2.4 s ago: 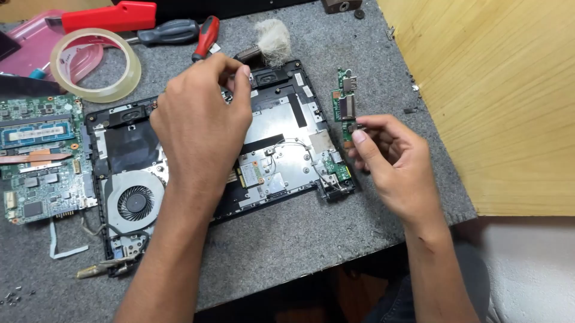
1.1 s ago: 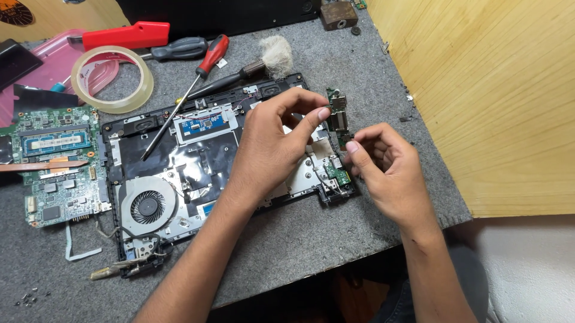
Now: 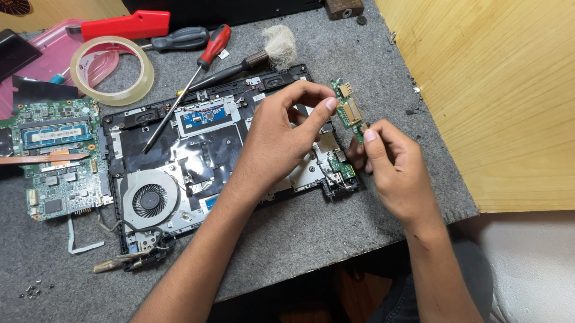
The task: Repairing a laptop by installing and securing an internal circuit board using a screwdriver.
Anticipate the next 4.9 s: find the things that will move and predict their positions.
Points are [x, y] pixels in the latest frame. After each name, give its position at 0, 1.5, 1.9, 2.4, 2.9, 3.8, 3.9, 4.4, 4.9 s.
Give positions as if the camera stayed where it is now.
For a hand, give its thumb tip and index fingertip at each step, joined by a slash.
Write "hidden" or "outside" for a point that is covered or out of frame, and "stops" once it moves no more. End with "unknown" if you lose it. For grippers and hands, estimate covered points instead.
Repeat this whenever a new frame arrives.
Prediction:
small green circuit board with ports: [349, 109] [337, 140] [337, 142] [335, 145] [337, 141] [336, 149] [337, 149] [335, 149] [337, 144]
left hand: [335, 102]/[338, 103] [329, 122]/[327, 111] [329, 127]/[327, 116] [335, 128]/[323, 114] [333, 128]/[327, 118] [331, 134]/[326, 122] [332, 132]/[328, 119] [319, 128]/[326, 119] [326, 130]/[330, 111]
right hand: [366, 130]/[357, 153] [350, 153]/[349, 150] [349, 157]/[354, 164] [353, 161]/[340, 145] [360, 168]/[342, 146] [349, 196]/[343, 153] [350, 180]/[343, 151] [350, 163]/[345, 147] [360, 154]/[358, 138]

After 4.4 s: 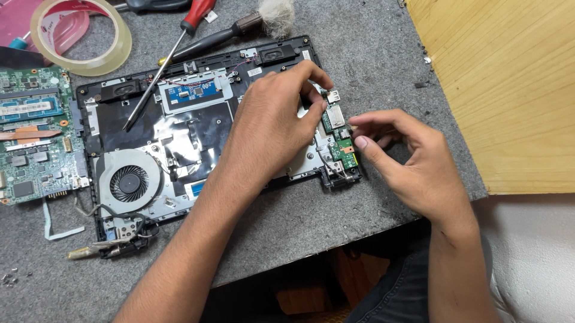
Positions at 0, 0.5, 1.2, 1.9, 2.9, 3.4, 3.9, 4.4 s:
small green circuit board with ports: [338, 126] [340, 120] [364, 117] [371, 94] [350, 104] [340, 111] stops
left hand: [320, 102]/[328, 91] [328, 104]/[333, 81] [347, 92]/[350, 101] [349, 125]/[354, 120] [347, 113]/[336, 123] [345, 119]/[323, 131] [343, 117]/[321, 130] [343, 122]/[320, 132]
right hand: [354, 141]/[349, 122] [365, 131]/[363, 113] [382, 120]/[382, 121] [383, 95]/[407, 67] [358, 104]/[358, 81] [345, 115]/[344, 88] [343, 115]/[343, 87] [339, 120]/[340, 92]

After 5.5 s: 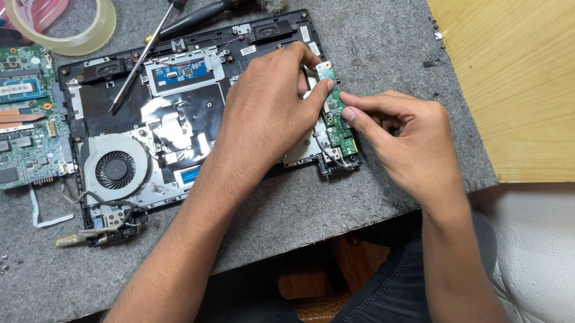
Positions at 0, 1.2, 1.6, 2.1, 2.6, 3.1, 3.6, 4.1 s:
left hand: [328, 82]/[315, 74] [338, 87]/[324, 72] [334, 83]/[331, 68] [332, 84]/[323, 72] [341, 83]/[329, 63] [333, 95]/[332, 77] [338, 95]/[329, 85] [293, 54]/[290, 57]
right hand: [344, 113]/[340, 95] [348, 127]/[345, 107] [351, 113]/[344, 106] [342, 124]/[338, 110] [353, 119]/[342, 107] [354, 138]/[346, 113] [359, 138]/[344, 99] [354, 126]/[353, 104]

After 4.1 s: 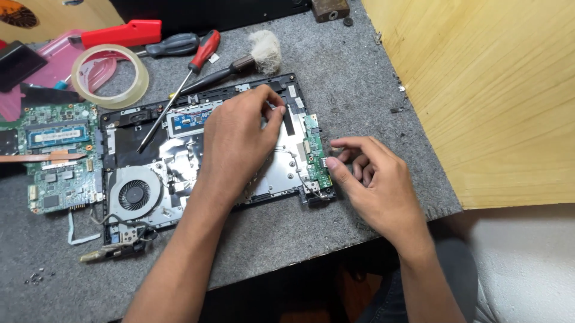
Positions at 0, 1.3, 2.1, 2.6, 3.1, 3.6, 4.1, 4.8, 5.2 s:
left hand: [279, 109]/[277, 111] [284, 118]/[286, 116] [316, 137]/[295, 145] [313, 132]/[296, 143] [317, 130]/[301, 141] [322, 127]/[313, 141] [314, 124]/[302, 138] [311, 123]/[296, 135] [310, 124]/[295, 136]
right hand: [328, 164]/[328, 146] [314, 161]/[314, 130] [320, 161]/[322, 160] [318, 155]/[322, 155] [324, 155]/[326, 156] [322, 160]/[324, 156] [323, 152]/[324, 155] [320, 150]/[325, 156] [317, 152]/[324, 159]

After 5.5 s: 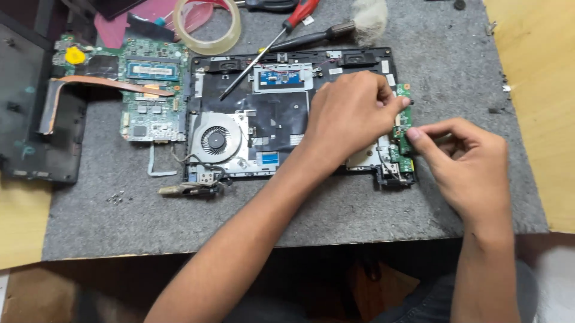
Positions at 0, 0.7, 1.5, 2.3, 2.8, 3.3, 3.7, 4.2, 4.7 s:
small green circuit board with ports: [404, 118] [394, 124] [394, 121] [391, 125] [392, 128] [388, 127] [392, 133] [391, 137] [392, 141]
left hand: [408, 101]/[386, 119] [398, 103]/[373, 116] [398, 102]/[374, 115] [395, 108]/[372, 116] [399, 110]/[384, 93] [392, 107]/[381, 90] [400, 121]/[395, 99] [395, 123]/[389, 111] [395, 125]/[389, 111]
right hand: [410, 131]/[414, 135] [400, 135]/[406, 142] [398, 135]/[407, 146] [400, 138]/[404, 144] [399, 136]/[403, 138] [393, 125]/[398, 130] [395, 133]/[400, 142] [406, 166]/[402, 151] [408, 164]/[405, 156]

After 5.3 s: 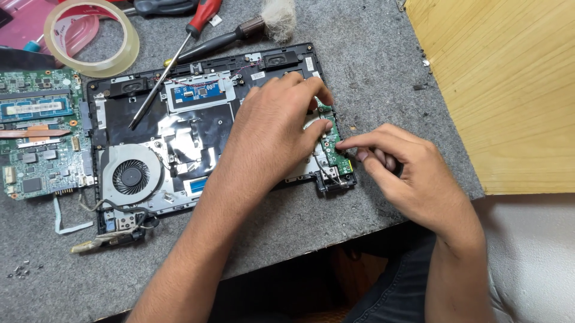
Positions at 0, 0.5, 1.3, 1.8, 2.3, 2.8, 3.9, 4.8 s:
red-handled screwdriver: [186, 39] [186, 39] [186, 39] [177, 37] [273, 27] [430, 10] [564, 131] outside
tiny black screw: hidden hidden hidden hidden hidden hidden [441, 113] [416, 87]
left hand: [329, 125]/[323, 106] [330, 121]/[321, 96] [265, 32]/[262, 37] outside [234, 24]/[244, 5] [316, 81]/[332, 94] [352, 114]/[372, 116] [352, 99]/[357, 82]
right hand: [361, 157]/[338, 149] [361, 155]/[333, 145] [420, 53]/[412, 42] [207, 33]/[195, 13] [214, 19]/[221, 19] [428, 52]/[443, 19] [569, 131]/[556, 125] outside

